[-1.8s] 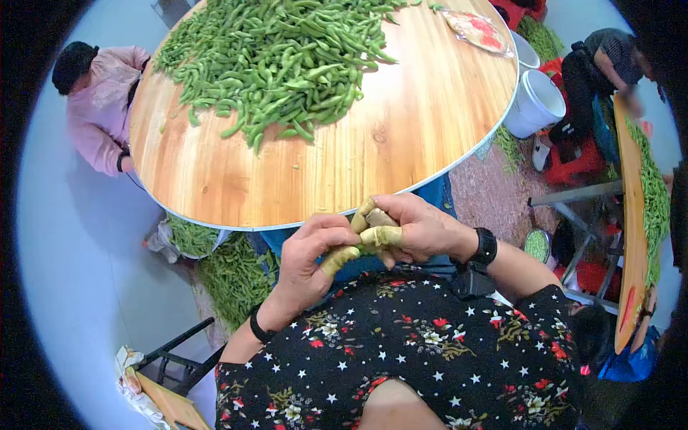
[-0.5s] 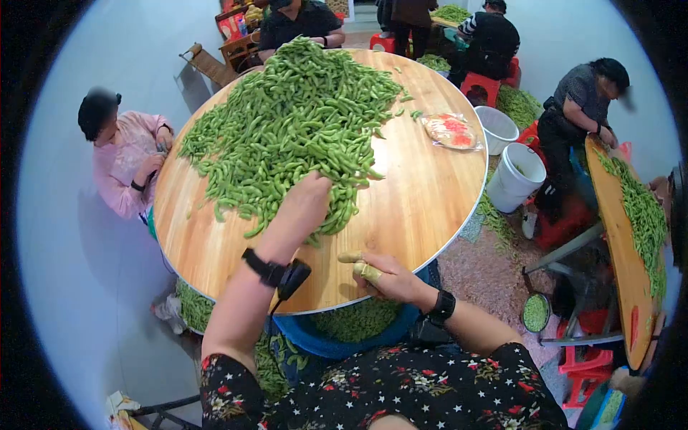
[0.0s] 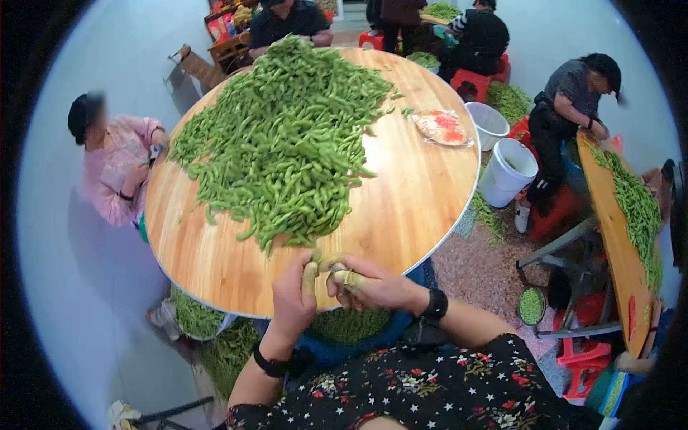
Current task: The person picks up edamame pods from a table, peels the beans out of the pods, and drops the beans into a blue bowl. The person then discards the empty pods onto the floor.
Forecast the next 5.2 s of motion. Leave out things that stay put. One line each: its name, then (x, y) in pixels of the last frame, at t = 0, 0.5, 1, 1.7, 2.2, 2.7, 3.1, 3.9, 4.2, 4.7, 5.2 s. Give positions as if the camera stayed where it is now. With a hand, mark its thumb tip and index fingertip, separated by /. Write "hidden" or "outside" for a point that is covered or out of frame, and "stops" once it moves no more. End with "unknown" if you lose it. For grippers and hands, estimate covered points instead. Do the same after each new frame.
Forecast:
small peeling knife: (339, 269) (340, 269) hidden hidden hidden (351, 273) (352, 273) (354, 274) (355, 274) (359, 257) (355, 256)
green edamame pod: (317, 256) (327, 262) (335, 276) (331, 267) (332, 265) (307, 289) hidden hidden hidden hidden hidden
long green edamame pod: hidden hidden hidden hidden hidden hidden hidden hidden hidden (357, 209) (384, 225)
left hand: (315, 266)/(315, 251) (321, 275)/(324, 254) (323, 277)/(334, 264) (324, 274)/(325, 262) (331, 276)/(330, 261) (298, 300)/(299, 287) (304, 251)/(316, 233) (317, 237)/(324, 230) (294, 228)/(300, 215) (330, 233)/(333, 225) (334, 263)/(342, 238)
right hand: (336, 274)/(325, 280) (338, 273)/(330, 274) (344, 273)/(339, 279) (340, 270)/(336, 276) (337, 268)/(339, 260) (349, 282)/(348, 281) (349, 320)/(351, 313) (347, 295)/(335, 287) (350, 280)/(337, 276) (356, 260)/(350, 263) (352, 262)/(341, 258)

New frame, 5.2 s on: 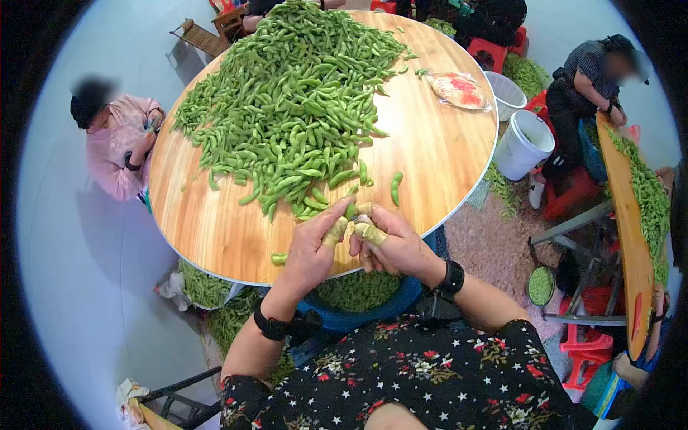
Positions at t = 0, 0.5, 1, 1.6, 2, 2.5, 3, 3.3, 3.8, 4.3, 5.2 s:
small peeling knife: (363, 220) (355, 245) (357, 251) (370, 254) (358, 262) (366, 260) (374, 257) (366, 231) (353, 222) (356, 252) (358, 245)
green edamame pod: (350, 212) (341, 245) (344, 248) (356, 272) (352, 276) hidden hidden hidden hidden hidden hidden
green edamame pod: hidden hidden hidden hidden hidden hidden hidden (339, 192) (338, 213) (341, 248) (348, 258)
left hand: (340, 228)/(350, 200) (329, 244)/(345, 228) (334, 261)/(335, 251) (345, 282)/(346, 268) (346, 285)/(346, 275) (257, 306)/(254, 296) (342, 182)/(345, 169) (330, 194)/(331, 185) (325, 233)/(334, 204) (328, 249)/(345, 230) (339, 274)/(343, 252)
right hand: (359, 226)/(348, 222) (351, 245)/(342, 246) (349, 255)/(344, 259) (357, 278)/(368, 268) (356, 270)/(352, 264) (358, 300)/(360, 295) (369, 266)/(363, 267) (362, 236)/(349, 232) (348, 226)/(340, 216) (354, 246)/(341, 247) (352, 259)/(353, 242)

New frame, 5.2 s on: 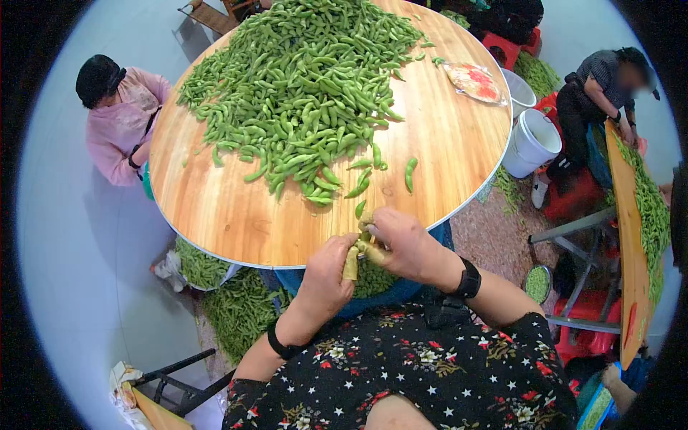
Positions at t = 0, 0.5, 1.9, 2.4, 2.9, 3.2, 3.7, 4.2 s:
small peeling knife: (372, 230) (367, 259) hidden hidden (381, 235) (374, 277) (397, 232) (390, 227)
green edamame pod: (361, 243) (325, 280) hidden hidden hidden hidden hidden hidden
green edamame pod: hidden hidden (354, 226) (365, 262) (363, 247) (307, 319) hidden hidden
left hand: (350, 259)/(356, 236) (313, 286)/(316, 271) (340, 237)/(343, 223) (345, 271)/(355, 261) (348, 262)/(355, 240) (299, 302)/(306, 289) (357, 216)/(356, 204) (359, 231)/(364, 213)
right hand: (365, 244)/(367, 226) (367, 261)/(365, 256) (374, 238)/(372, 228) (372, 251)/(373, 266) (367, 243)/(368, 247) (370, 286)/(366, 278) (395, 238)/(388, 238) (386, 234)/(383, 242)

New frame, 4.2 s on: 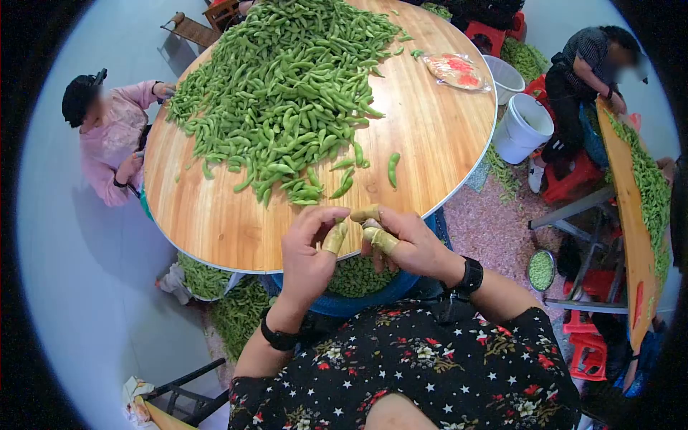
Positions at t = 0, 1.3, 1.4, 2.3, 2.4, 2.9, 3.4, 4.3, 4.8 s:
small peeling knife: (371, 224) (364, 254) (370, 247) (381, 235) (383, 224) (375, 218) (367, 250) (364, 249) (380, 277)
small green edamame pod: (343, 219) (361, 264) (357, 255) hidden hidden hidden hidden hidden hidden
green edamame pod: hidden hidden hidden hidden hidden (361, 211) (358, 238) (355, 253) (369, 287)
left hand: (341, 230)/(344, 212) (352, 271)/(353, 262) (345, 263)/(349, 251) (331, 196)/(336, 191) (332, 203)/(336, 196) (350, 230)/(357, 205) (352, 257)/(355, 233) (344, 272)/(354, 250) (360, 285)/(362, 274)
right hand: (367, 231)/(366, 239) (366, 263)/(365, 269) (359, 258)/(358, 261) (379, 245)/(369, 240) (381, 234)/(368, 230) (372, 223)/(359, 218) (369, 242)/(359, 247) (362, 258)/(366, 244) (376, 288)/(382, 283)

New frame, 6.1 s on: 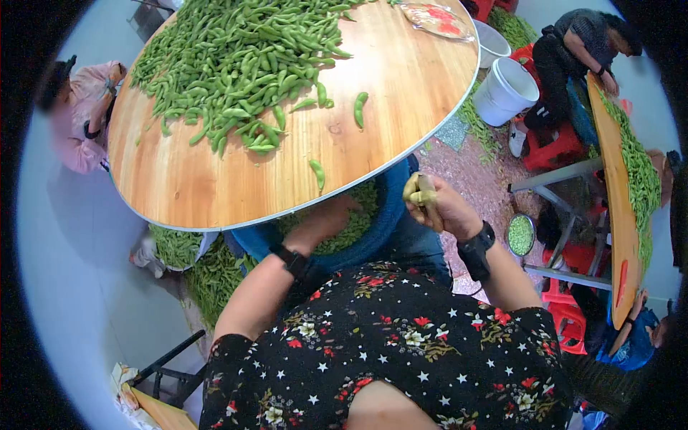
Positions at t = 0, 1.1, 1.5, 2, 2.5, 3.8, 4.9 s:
small peeling knife: (427, 191) hidden hidden (314, 148) (304, 156) (311, 132) (325, 131)
slender green edamame pod: (318, 175) (318, 175) (334, 166) (284, 136) (283, 156) (295, 134) (304, 134)
left hand: (347, 209)/(357, 203) (259, 273)/(255, 261) (328, 179)/(323, 167) (278, 166)/(285, 134) (272, 177)/(283, 137) (292, 141)/(289, 126) (298, 148)/(303, 139)
right hand: (411, 198)/(411, 198) outside outside/(373, 429) (310, 153)/(295, 149) (297, 157)/(296, 168) (304, 138)/(309, 140) (302, 142)/(314, 132)

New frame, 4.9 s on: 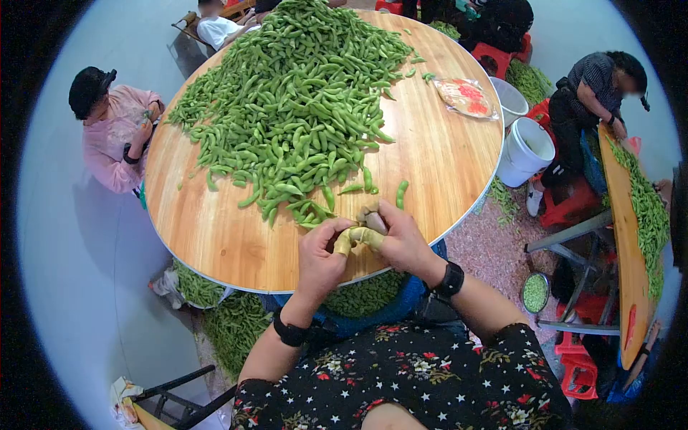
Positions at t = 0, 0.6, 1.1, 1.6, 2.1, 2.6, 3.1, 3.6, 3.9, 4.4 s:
small peeling knife: (375, 223) (377, 220) (392, 219) (387, 224) (379, 229) (383, 235) (387, 237) (381, 234) (378, 233) (369, 228)
slender green edamame pod: (358, 226) (358, 238) (365, 236) (363, 241) (361, 239) (363, 241) (362, 252) hidden hidden hidden
green edamame pod: (349, 188) (349, 188) (349, 188) (349, 188) (349, 188) (349, 188) (349, 188) (349, 188) (351, 196) (357, 220)
left hand: (349, 234)/(354, 226) (354, 237)/(355, 231) (354, 230)/(356, 230) (355, 245)/(355, 236) (359, 251)/(363, 242) (355, 251)/(358, 242) (360, 254)/(358, 250) (316, 261)/(310, 248) (329, 203)/(333, 202) (343, 244)/(354, 211)
right hand: (355, 232)/(365, 222) (364, 234)/(372, 228) (374, 232)/(377, 227) (378, 237)/(380, 229) (374, 235)/(373, 226) (374, 234)/(370, 237) (365, 242)/(367, 240) (363, 302)/(353, 294) (372, 237)/(362, 224) (366, 230)/(355, 234)

